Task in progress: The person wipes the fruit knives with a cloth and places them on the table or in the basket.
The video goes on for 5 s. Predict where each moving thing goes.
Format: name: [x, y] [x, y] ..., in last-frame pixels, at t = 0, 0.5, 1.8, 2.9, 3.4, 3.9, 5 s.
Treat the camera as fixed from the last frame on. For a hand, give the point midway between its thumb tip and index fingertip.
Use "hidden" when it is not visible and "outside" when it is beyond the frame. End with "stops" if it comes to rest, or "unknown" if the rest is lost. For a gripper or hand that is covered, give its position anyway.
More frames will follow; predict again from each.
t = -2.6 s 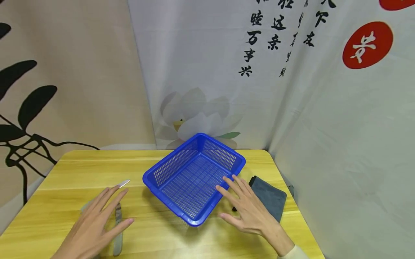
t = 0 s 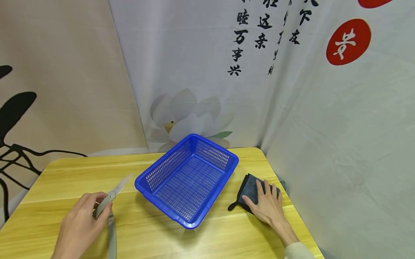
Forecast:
fruit knife with pale green handle: [112, 196] [140, 183] [163, 175] [182, 180] [181, 182] [183, 182] [178, 188]
dark gray cloth: [257, 194] [256, 193] [260, 194] [193, 183] [198, 177] [210, 166] [186, 181]
left hand: [105, 201] [134, 187] [159, 177] [179, 182] [179, 183] [177, 185] [177, 189]
right hand: [246, 187] [244, 188] [252, 188] [190, 187] [193, 181] [205, 170] [186, 188]

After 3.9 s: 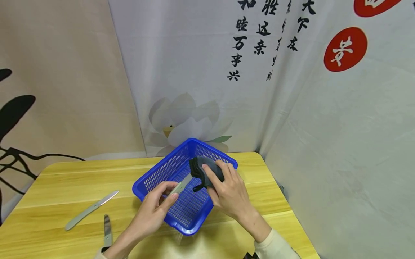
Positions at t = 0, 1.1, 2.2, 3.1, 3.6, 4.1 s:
dark gray cloth: [208, 172] [189, 187] [202, 174] [196, 181] [190, 185] [198, 177]
right hand: [203, 174] [184, 192] [197, 177] [193, 185] [187, 189] [194, 181]

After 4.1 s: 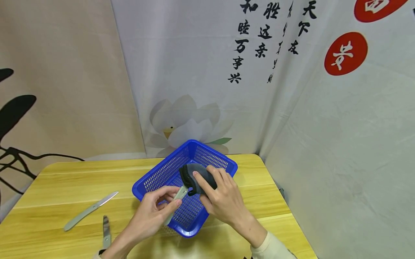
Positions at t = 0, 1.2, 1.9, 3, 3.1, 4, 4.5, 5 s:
dark gray cloth: [198, 178] [192, 188] [199, 181] [221, 172] [221, 172] [191, 186] [207, 175] [195, 185]
left hand: [179, 195] [178, 197] [179, 196] [170, 194] stops
right hand: [195, 182] [190, 192] [194, 186] [216, 174] [215, 175] [189, 189] [202, 178] [191, 188]

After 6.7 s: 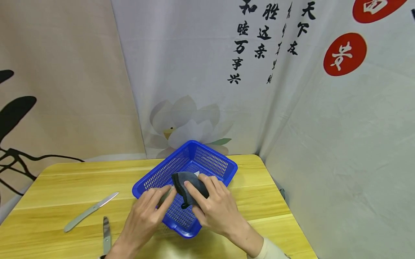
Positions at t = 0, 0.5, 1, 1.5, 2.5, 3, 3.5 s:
fruit knife with pale green handle: [173, 189] [175, 188] [176, 187] [174, 188] [176, 185] [178, 174] [173, 190]
dark gray cloth: [191, 188] [200, 181] [214, 172] [190, 188] [230, 175] [245, 182] [246, 185]
left hand: [166, 192] [166, 191] [165, 191] [165, 191] [167, 186] [172, 176] [177, 175]
right hand: [188, 191] [195, 186] [207, 177] [188, 193] [224, 178] [239, 183] [240, 186]

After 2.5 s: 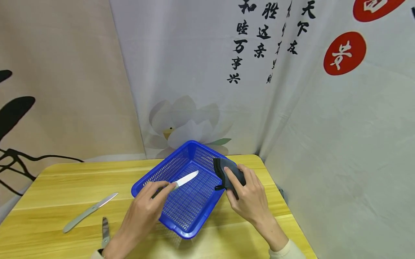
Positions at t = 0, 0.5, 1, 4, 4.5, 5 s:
fruit knife with pale green handle: [175, 185] [177, 174] [172, 190] stops
fruit knife with pale green handle: [106, 237] [106, 237] [106, 237] [99, 222] [127, 193] [167, 183]
dark gray cloth: [230, 176] [245, 182] [246, 185] [244, 188] [238, 187] [219, 185]
left hand: [167, 186] [171, 176] [176, 176] [88, 230] [118, 199] [159, 188]
right hand: [224, 178] [238, 183] [239, 186] [238, 190] [233, 189] [214, 187]

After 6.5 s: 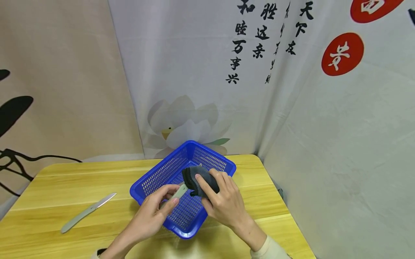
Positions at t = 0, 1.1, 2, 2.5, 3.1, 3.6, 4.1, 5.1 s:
dark gray cloth: [201, 181] [199, 185] [198, 185] [210, 173] [202, 182] [193, 189] [202, 180] [203, 183]
right hand: [197, 184] [196, 188] [195, 187] [207, 175] [199, 185] [190, 193] [199, 182] [200, 186]

